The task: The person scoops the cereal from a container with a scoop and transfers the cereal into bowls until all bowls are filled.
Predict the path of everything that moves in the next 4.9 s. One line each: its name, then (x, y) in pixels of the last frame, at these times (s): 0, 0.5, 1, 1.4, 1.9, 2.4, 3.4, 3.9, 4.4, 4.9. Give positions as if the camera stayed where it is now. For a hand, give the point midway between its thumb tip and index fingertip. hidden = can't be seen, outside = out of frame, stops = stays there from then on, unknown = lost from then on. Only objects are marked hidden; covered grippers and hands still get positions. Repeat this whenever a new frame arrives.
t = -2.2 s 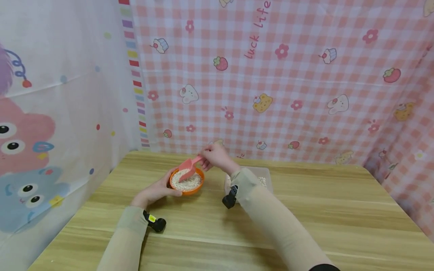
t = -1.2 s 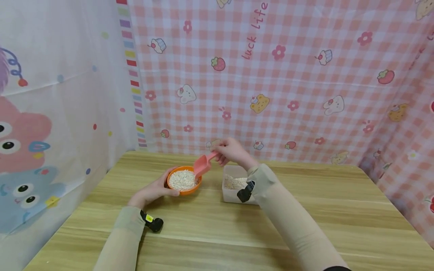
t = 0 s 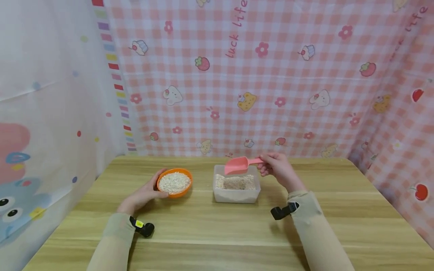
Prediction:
pink plastic scoop: (239, 165) (242, 165) (242, 169) (240, 172) (236, 174) (232, 178) (231, 181) (230, 179) (233, 176) (240, 166)
left hand: (169, 178) (180, 158) (221, 168) (223, 173) stops
right hand: (255, 156) (257, 157) (258, 160) (254, 163) (248, 165) (242, 170) (242, 172) (240, 170) (248, 166) (257, 160)

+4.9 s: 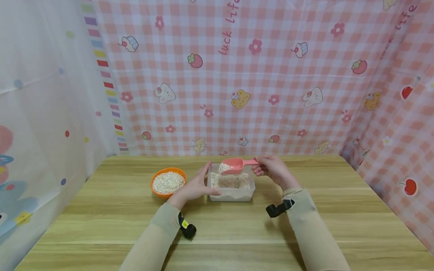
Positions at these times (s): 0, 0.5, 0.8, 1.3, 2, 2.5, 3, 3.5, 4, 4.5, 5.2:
pink plastic scoop: (235, 165) (239, 160) (239, 159) (239, 159) (239, 160) (237, 162) (222, 160) (201, 156) (187, 159) (179, 165) (181, 165)
right hand: (251, 159) (255, 154) (256, 153) (256, 154) (255, 155) (252, 156) (239, 154) (218, 149) (203, 151) (193, 154) (191, 153)

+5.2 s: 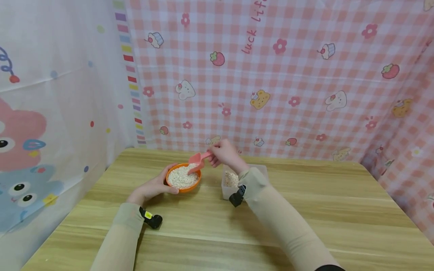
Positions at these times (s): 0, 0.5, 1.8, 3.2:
pink plastic scoop: (197, 162) (202, 164) (231, 162) (248, 179)
right hand: (207, 151) (209, 151) (246, 151) (264, 171)

